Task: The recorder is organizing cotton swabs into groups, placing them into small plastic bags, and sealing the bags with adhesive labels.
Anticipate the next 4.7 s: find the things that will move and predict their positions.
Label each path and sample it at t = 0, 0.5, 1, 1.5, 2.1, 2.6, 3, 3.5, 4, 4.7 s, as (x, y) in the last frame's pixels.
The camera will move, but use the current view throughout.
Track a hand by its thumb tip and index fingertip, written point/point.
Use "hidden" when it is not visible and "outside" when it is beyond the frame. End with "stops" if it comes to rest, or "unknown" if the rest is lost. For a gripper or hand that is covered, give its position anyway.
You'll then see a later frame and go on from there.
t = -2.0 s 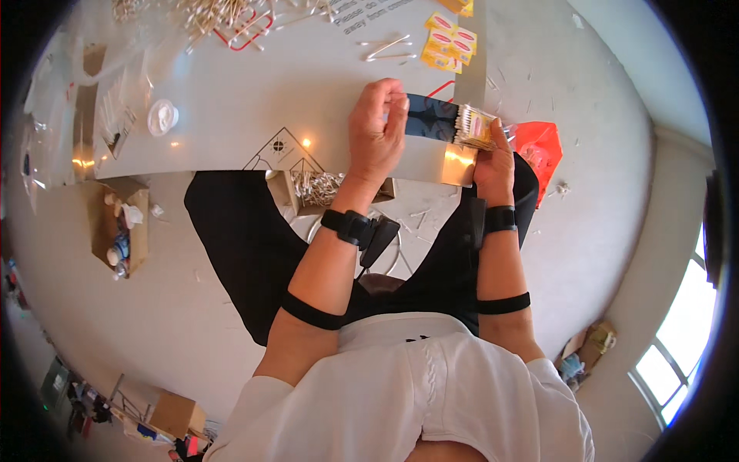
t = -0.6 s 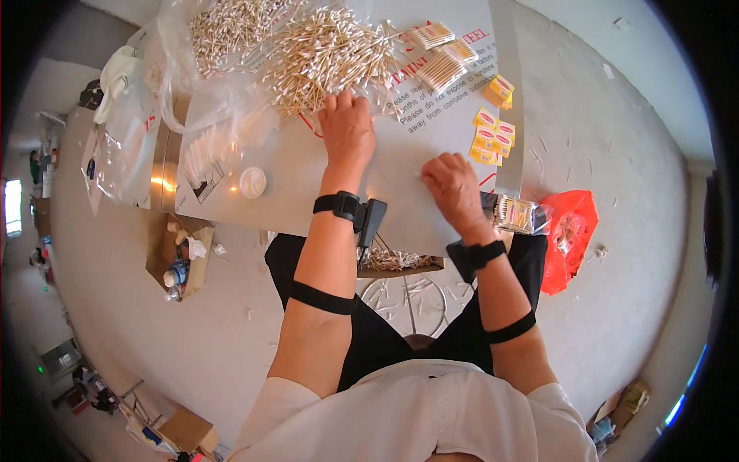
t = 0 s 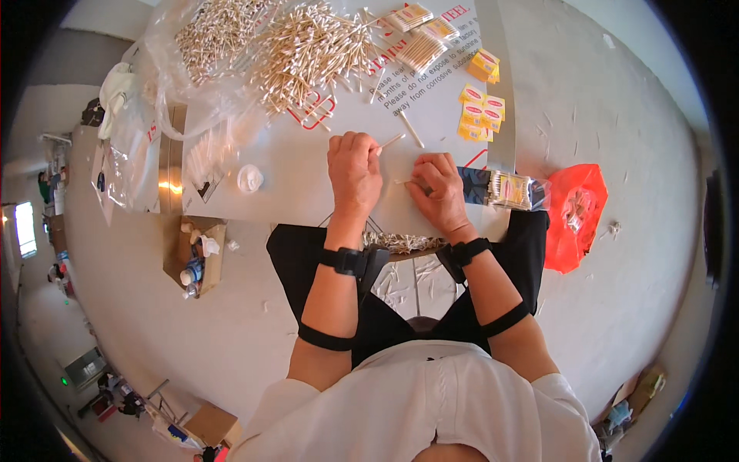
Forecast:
left hand: (374, 151)/(373, 148) (377, 156)/(372, 154) (403, 127)/(405, 124) (376, 94)/(370, 82) (397, 167)/(395, 159) (394, 176)/(393, 167) (392, 170)/(391, 162) (390, 169)/(390, 165) (382, 139)/(381, 137) (380, 145)/(382, 139)
right hand: (414, 186)/(418, 175) (420, 175)/(432, 150) (420, 186)/(426, 165) (435, 182)/(434, 168) (441, 186)/(440, 179) (438, 209)/(435, 203) (436, 207)/(432, 203) (431, 210)/(430, 205) stops

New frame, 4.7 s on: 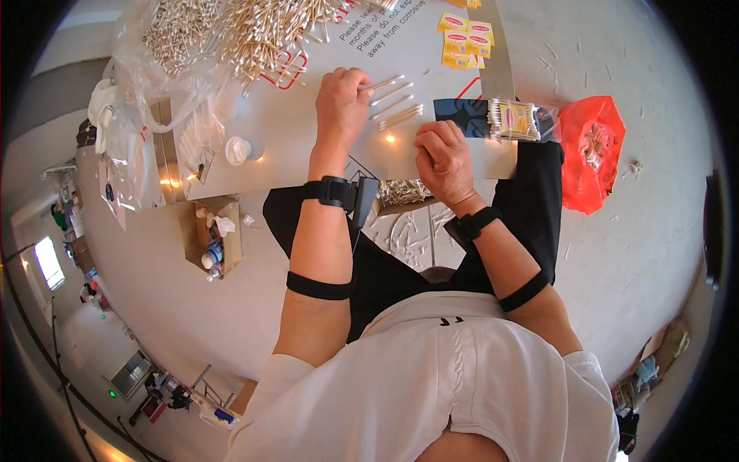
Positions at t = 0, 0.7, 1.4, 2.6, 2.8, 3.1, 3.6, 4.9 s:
left hand: (363, 91)/(364, 85) (364, 102)/(362, 95) (381, 111)/(386, 98) (292, 105)/(288, 99) (278, 91)/(265, 82) (288, 76)/(288, 60) (388, 87)/(386, 82) (352, 65)/(347, 63)
right hand: (425, 152)/(423, 145) (426, 152)/(422, 145) (426, 151)/(423, 146) (451, 119)/(447, 115) (446, 119)/(444, 116) (447, 120)/(446, 117) (442, 120)/(443, 118) (441, 124)/(441, 118)

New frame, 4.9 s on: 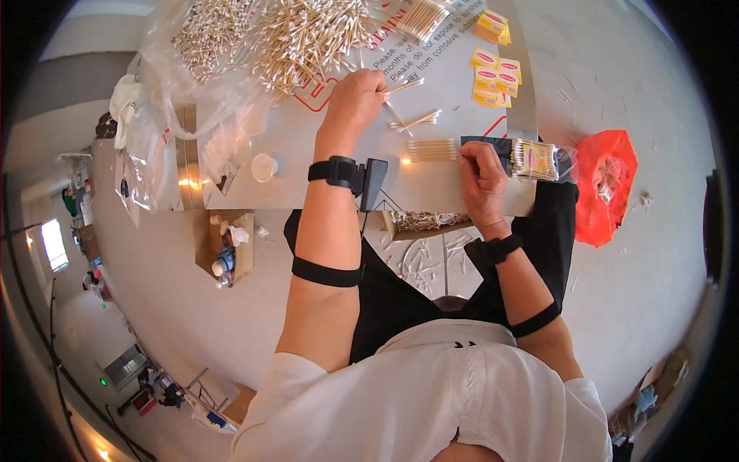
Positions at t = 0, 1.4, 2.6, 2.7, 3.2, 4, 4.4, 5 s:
single wooden cotton swab: hidden hidden hidden hidden hidden (413, 142) (404, 167) (399, 182)
left hand: (383, 92)/(378, 90) (377, 81)/(374, 70) (408, 104)/(418, 89) (410, 109)/(420, 93) (399, 117)/(399, 106) (389, 142)/(389, 142) (386, 177)/(388, 175) (396, 230)/(400, 232)
right hand: (465, 159)/(466, 154) (461, 159)/(463, 154) (447, 117)/(440, 101) (457, 126)/(451, 108) (469, 133)/(469, 115) (476, 152)/(473, 147) (466, 158)/(472, 150) (479, 175)/(481, 174)

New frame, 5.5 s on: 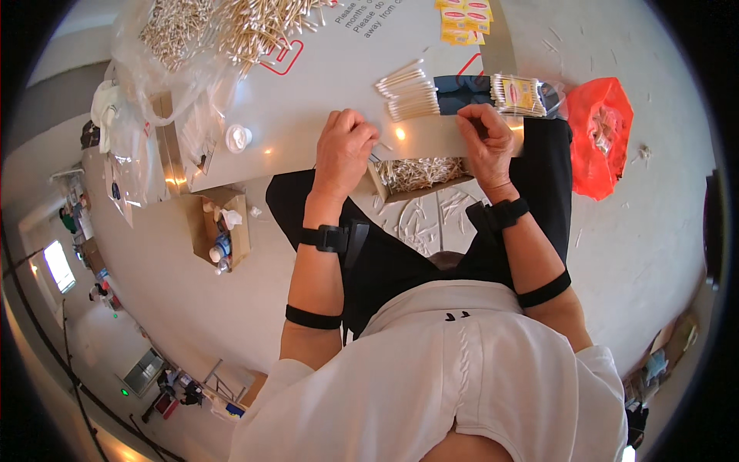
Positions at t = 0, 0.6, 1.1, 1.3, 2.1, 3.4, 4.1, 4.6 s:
left hand: (371, 141)/(373, 134) (411, 107)/(407, 87) (390, 88)/(381, 67) (354, 77)/(344, 58) (338, 96)/(337, 74) (404, 144)/(368, 113) (421, 128)/(391, 80) (428, 127)/(401, 77)
right hand: (459, 118)/(461, 116) (459, 120)/(461, 118) (458, 93)/(457, 81) (444, 63)/(435, 44) (483, 89)/(469, 70) (458, 146)/(459, 143) (455, 144)/(455, 141) (450, 113)/(449, 111)

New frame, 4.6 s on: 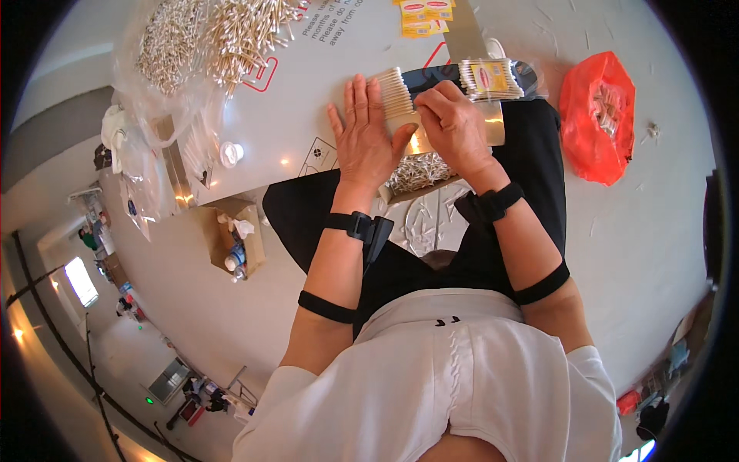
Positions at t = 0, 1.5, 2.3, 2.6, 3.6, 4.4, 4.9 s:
right hand: (423, 109)/(422, 107) (421, 101)/(419, 93) (418, 98)/(416, 94) (416, 97)/(413, 88) (416, 90)/(409, 77) (426, 116)/(411, 78) (421, 111)/(407, 79)

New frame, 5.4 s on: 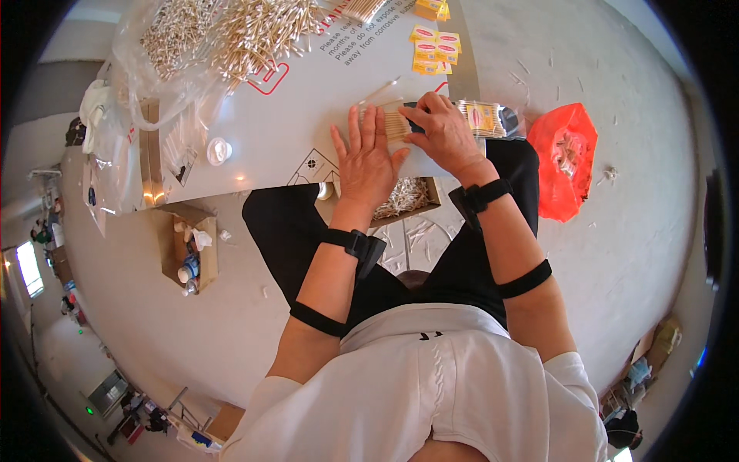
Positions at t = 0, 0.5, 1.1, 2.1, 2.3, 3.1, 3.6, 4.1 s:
bunch of wooden cotton swabs: (396, 121) (398, 123) (424, 120) (446, 118) (457, 118) (476, 115) (478, 117) (468, 119)
left hand: (404, 150)/(379, 110) (406, 149)/(379, 109) (431, 145)/(407, 99) (429, 98)/(413, 72) (442, 99)/(427, 74) (482, 124)/(451, 88) (475, 119)/(440, 89) (475, 119)/(444, 87)
right hand: (412, 139)/(404, 110) (414, 136)/(409, 105) (467, 134)/(488, 94) (510, 110)/(495, 96) (500, 108)/(491, 95) (510, 114)/(495, 99) (525, 114)/(497, 91) (480, 114)/(478, 108)

